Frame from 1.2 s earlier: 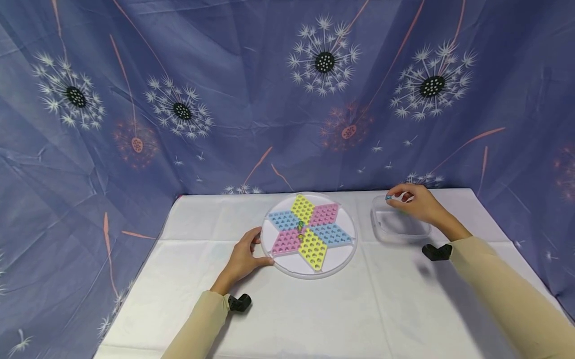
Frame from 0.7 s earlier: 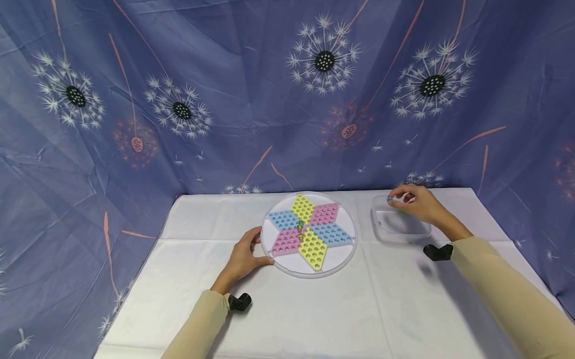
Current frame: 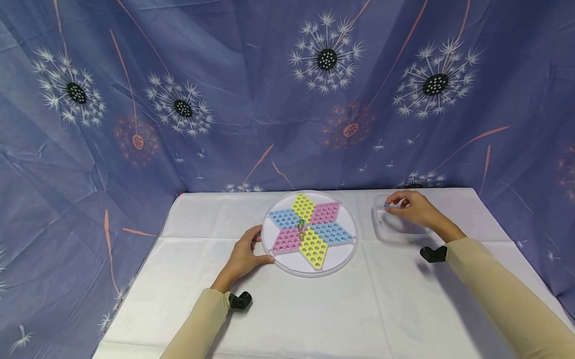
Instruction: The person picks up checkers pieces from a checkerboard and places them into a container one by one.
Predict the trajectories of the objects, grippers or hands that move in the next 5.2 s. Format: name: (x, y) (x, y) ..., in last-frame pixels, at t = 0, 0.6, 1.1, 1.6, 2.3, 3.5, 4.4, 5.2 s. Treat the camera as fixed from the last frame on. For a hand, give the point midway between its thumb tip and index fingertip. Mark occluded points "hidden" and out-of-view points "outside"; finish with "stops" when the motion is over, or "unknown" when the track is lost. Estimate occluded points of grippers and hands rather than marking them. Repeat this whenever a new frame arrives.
blue glass marble: (387, 205) (379, 215) stops
right hand: (391, 208) (388, 207) (388, 206) (385, 203) (367, 197) (319, 203) (306, 218) (306, 224)

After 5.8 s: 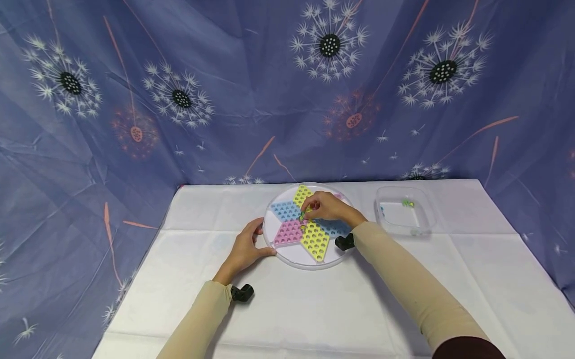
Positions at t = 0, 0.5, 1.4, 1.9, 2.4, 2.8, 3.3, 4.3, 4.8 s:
green glass marble: (303, 215) (303, 216) (305, 205) (302, 195) (300, 194) (299, 194) (303, 196) (352, 193) (380, 194)
right hand: (308, 217) (308, 217) (310, 206) (307, 197) (305, 196) (305, 197) (309, 197) (357, 195) (387, 196)

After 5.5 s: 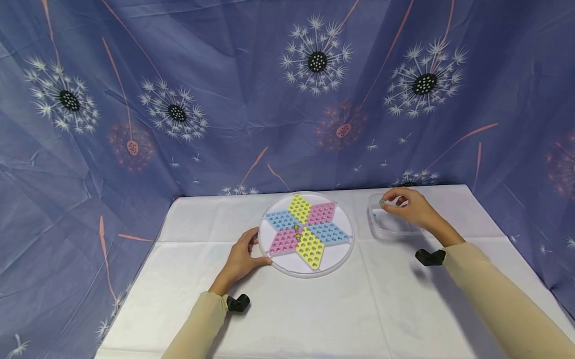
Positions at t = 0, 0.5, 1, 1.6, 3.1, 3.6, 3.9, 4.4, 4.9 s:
right hand: (387, 203) (390, 211) (389, 213) (390, 212) (381, 203) (366, 198) (351, 198) (326, 205) (308, 213)

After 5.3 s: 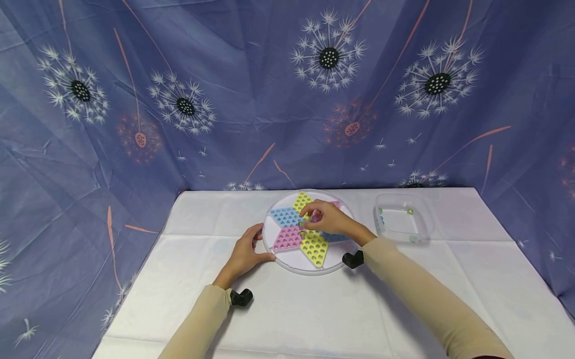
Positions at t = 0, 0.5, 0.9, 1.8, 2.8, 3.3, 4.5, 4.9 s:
yellow glass marble: (303, 234) (303, 234) (302, 234) (303, 232) (302, 222) (299, 214) (303, 213) (312, 210)
right hand: (307, 223) (306, 234) (306, 235) (306, 235) (306, 225) (304, 216) (308, 214) (317, 211)

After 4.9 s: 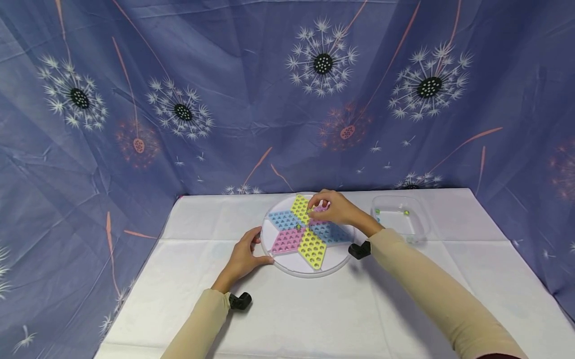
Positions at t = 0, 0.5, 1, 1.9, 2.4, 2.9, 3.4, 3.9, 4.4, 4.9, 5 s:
yellow glass marble: (309, 212) (325, 209) (344, 207) (378, 206) (381, 206) (382, 208) (380, 208) (379, 208) (378, 214) stops
right hand: (314, 213) (330, 210) (349, 208) (384, 206) (387, 207) (386, 209) (385, 210) (385, 210) (385, 206) stops

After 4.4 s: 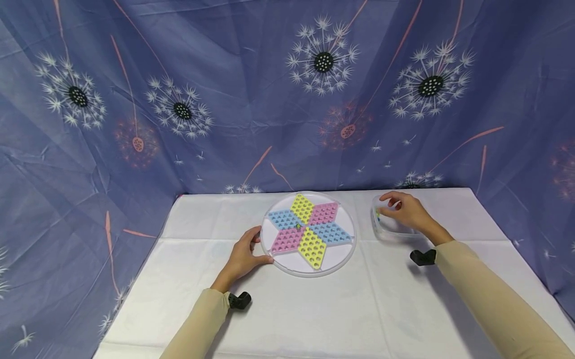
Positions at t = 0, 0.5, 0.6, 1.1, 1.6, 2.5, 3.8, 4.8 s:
right hand: (385, 206) (384, 204) (384, 203) (374, 197) (362, 195) (323, 204) (301, 227) (302, 229)

